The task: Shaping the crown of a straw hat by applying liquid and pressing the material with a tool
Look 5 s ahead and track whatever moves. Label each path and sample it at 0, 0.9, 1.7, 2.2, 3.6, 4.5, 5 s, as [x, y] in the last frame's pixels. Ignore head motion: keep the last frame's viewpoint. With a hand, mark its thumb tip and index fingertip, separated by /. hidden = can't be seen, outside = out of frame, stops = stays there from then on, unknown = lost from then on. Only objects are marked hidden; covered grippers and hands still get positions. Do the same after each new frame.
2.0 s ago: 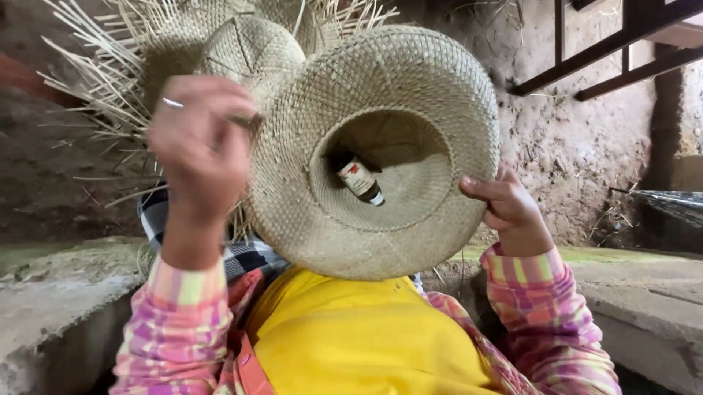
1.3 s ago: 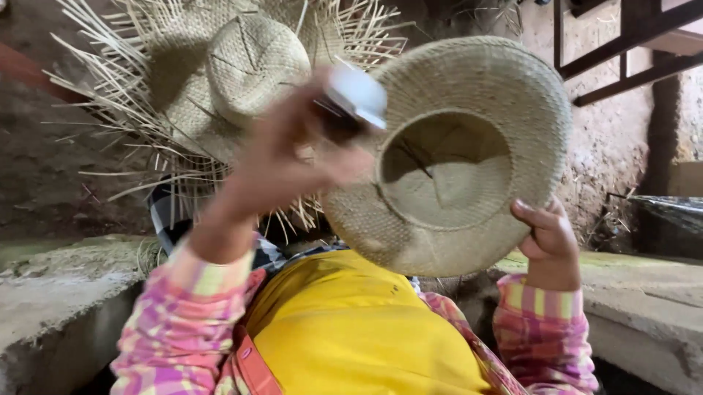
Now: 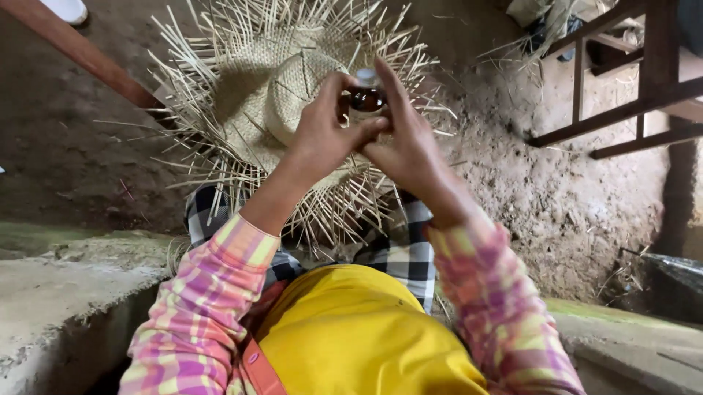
small brown bottle with white cap: [366, 94] [447, 130] [373, 103] [372, 128] [377, 134] [343, 70] [359, 84]
unfinished straw hat with frayed brim: [304, 97] [287, 125] [296, 126] [297, 133] [296, 146] stops
left hand: [386, 124]/[369, 92] [343, 126]/[340, 127] [394, 200]/[386, 173] [383, 206]/[383, 177] [375, 211]/[383, 187] [378, 209]/[380, 187] [378, 204]/[380, 182]
right hand: [358, 145]/[379, 58] [428, 148]/[460, 118] [354, 102]/[353, 99] [350, 120]/[357, 119] [364, 118]/[356, 133] [327, 53]/[318, 64] [342, 68]/[334, 85]

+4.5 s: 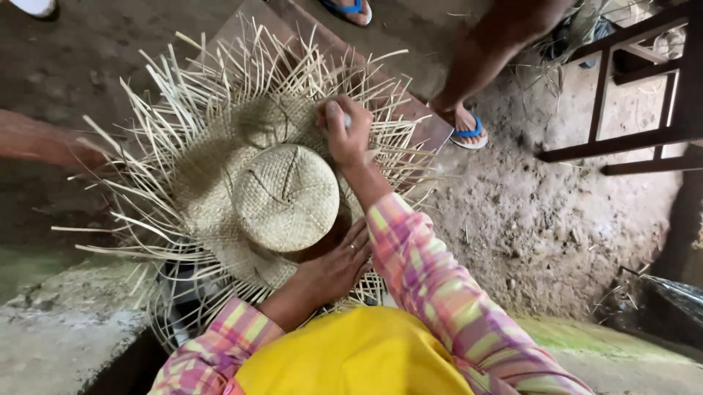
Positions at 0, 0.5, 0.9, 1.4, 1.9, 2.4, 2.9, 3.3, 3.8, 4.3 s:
small brown bottle with white cap: [343, 122] [360, 137] [377, 202] [339, 115] [332, 122] [334, 122] [348, 158] [365, 193] [349, 104] [407, 149]
unfinished straw hat with frayed brim: [287, 197] [285, 196] [285, 197] [263, 173] [265, 178] [263, 171] [263, 181] [261, 181] [258, 173] [273, 160]
left hand: [374, 269]/[378, 241] [375, 264]/[379, 235] [372, 265]/[376, 240] [342, 268]/[352, 233] [407, 314]/[405, 307] [406, 246]/[413, 208] [406, 237]/[392, 239] [405, 231]/[388, 242] [363, 202]/[359, 166] [414, 205]/[420, 165]
right hand: [324, 103]/[314, 113] [342, 120]/[332, 136] [364, 183]/[350, 191] [326, 86]/[319, 96] [307, 97]/[313, 81] [307, 102]/[307, 100] [325, 144]/[324, 150] [339, 167]/[337, 172] [341, 63]/[339, 64] [417, 111]/[408, 121]

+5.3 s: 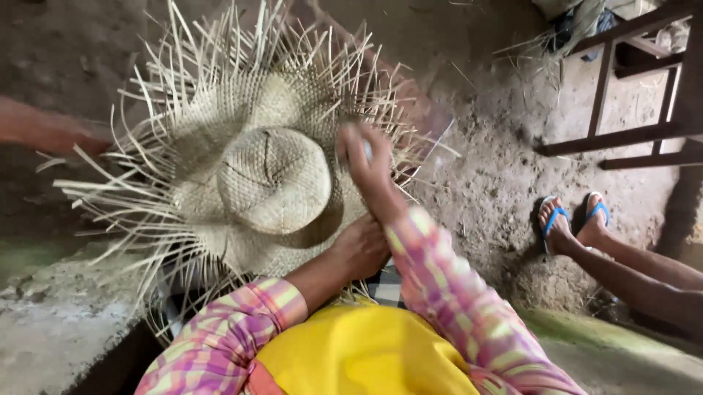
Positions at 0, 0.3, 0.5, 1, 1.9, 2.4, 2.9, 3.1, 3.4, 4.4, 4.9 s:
small brown bottle with white cap: [366, 150] [364, 163] [352, 116] [344, 107] [378, 196] [361, 137] [338, 96] [367, 154] [354, 146] [373, 174] [360, 126]
left hand: [405, 242]/[393, 245] [406, 240]/[396, 243] [405, 241]/[395, 244] [402, 236]/[394, 242] [401, 233]/[392, 242] [398, 234]/[389, 245] [397, 238]/[388, 249] [394, 238]/[387, 249] [393, 236]/[390, 246] [389, 230]/[383, 251] [394, 239]/[385, 250]
right hand: [347, 128]/[339, 149] [345, 144]/[340, 160] [336, 97]/[330, 119] [330, 93]/[323, 108] [354, 165]/[353, 183] [343, 115]/[334, 138] [326, 81]/[316, 87] [345, 133]/[339, 145] [332, 128]/[326, 144] [353, 153]/[349, 167] [339, 111]/[332, 124]

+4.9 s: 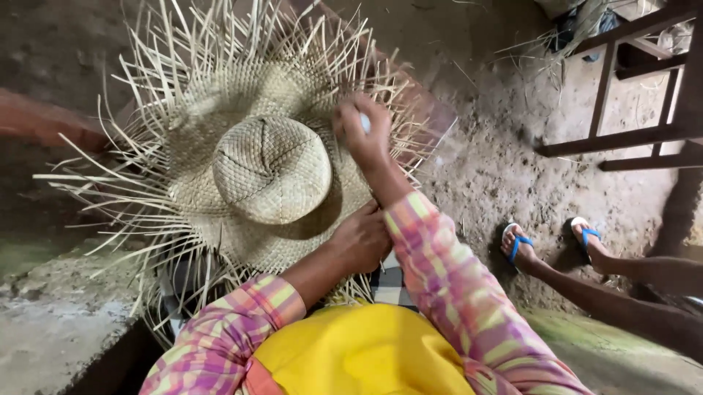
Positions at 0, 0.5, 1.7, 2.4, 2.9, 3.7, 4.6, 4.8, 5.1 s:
small brown bottle with white cap: [362, 124] [348, 125] [345, 114] [420, 158] [399, 198] [365, 198] [355, 125] [355, 148] [360, 144]
unfinished straw hat with frayed brim: [271, 169] [272, 169] [267, 163] [260, 132] [263, 130] [270, 146] [268, 140] [272, 145] [272, 147]
left hand: [397, 239]/[388, 250] [388, 244]/[384, 252] [389, 266]/[388, 246] [360, 208]/[355, 171] [347, 203]/[355, 170] [392, 248]/[366, 250] [391, 267]/[393, 234] [388, 265]/[384, 239] [389, 267]/[385, 242]
right hand: [342, 108]/[334, 122] [334, 109]/[323, 117] [332, 106]/[317, 106] [396, 127]/[388, 135] [384, 213]/[370, 190] [360, 170]/[346, 189] [345, 108]/[332, 126] [351, 128]/[335, 147] [341, 125]/[327, 146]

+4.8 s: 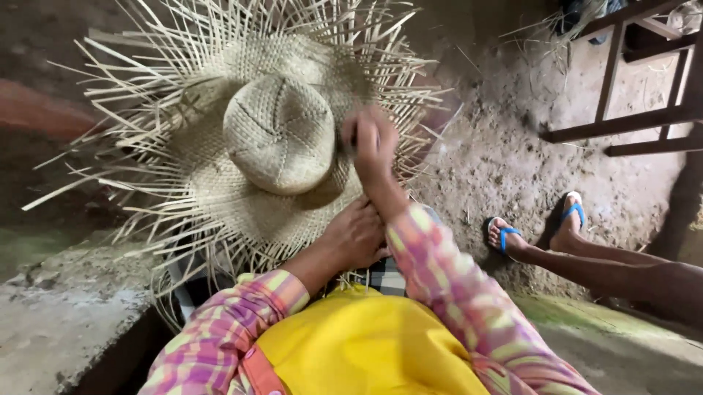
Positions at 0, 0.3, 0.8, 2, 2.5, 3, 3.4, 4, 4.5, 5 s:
small brown bottle with white cap: [362, 136] [367, 131] [356, 114] [360, 133] [365, 103] [362, 106] [368, 170] [375, 167] [373, 173] [364, 112]
left hand: [395, 252]/[391, 227] [397, 254]/[392, 229] [408, 203]/[417, 187] [395, 236]/[387, 221] [390, 241]/[392, 215] [393, 238]/[383, 225] [389, 241]/[384, 226] [388, 236]/[384, 224] [388, 237]/[384, 225] [390, 240]/[392, 216]
right hand: [359, 116]/[343, 135] [349, 113]/[334, 135] [341, 96]/[332, 103] [347, 123]/[334, 125] [353, 96]/[339, 98] [342, 100]/[330, 106] [354, 155]/[342, 159] [360, 153]/[346, 159] [362, 153]/[351, 163] [348, 106]/[336, 112]

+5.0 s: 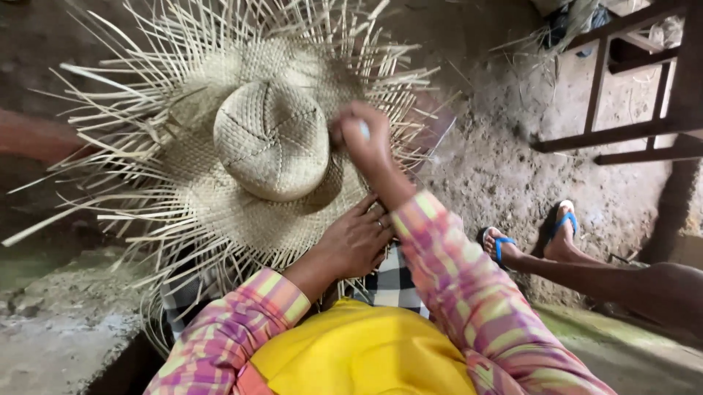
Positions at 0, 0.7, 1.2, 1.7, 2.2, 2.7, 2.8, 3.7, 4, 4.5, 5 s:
small brown bottle with white cap: [361, 131] [375, 175] [346, 94] [363, 82] [361, 151] [362, 107] [373, 137] [364, 111] [374, 141] [359, 90] [351, 76]
unfinished straw hat with frayed brim: [271, 139] [270, 140] [269, 131] [268, 124] [259, 138] stops
left hand: [388, 258]/[390, 233] [388, 253]/[390, 233] [375, 280]/[398, 233] [421, 167]/[415, 114] [397, 242]/[389, 228] [403, 245]/[389, 230] [403, 243]/[395, 223] [396, 239]/[392, 225] [393, 231]/[390, 223] [391, 237]/[398, 220] [387, 237]/[371, 242]
right hand: [345, 124]/[333, 130] [357, 158]/[346, 168] [316, 62]/[315, 71] [356, 36]/[345, 47] [352, 139]/[338, 140] [347, 98]/[333, 99] [356, 131]/[342, 132] [347, 105]/[335, 113] [358, 132]/[341, 138] [348, 86]/[331, 88] [342, 68]/[328, 70]

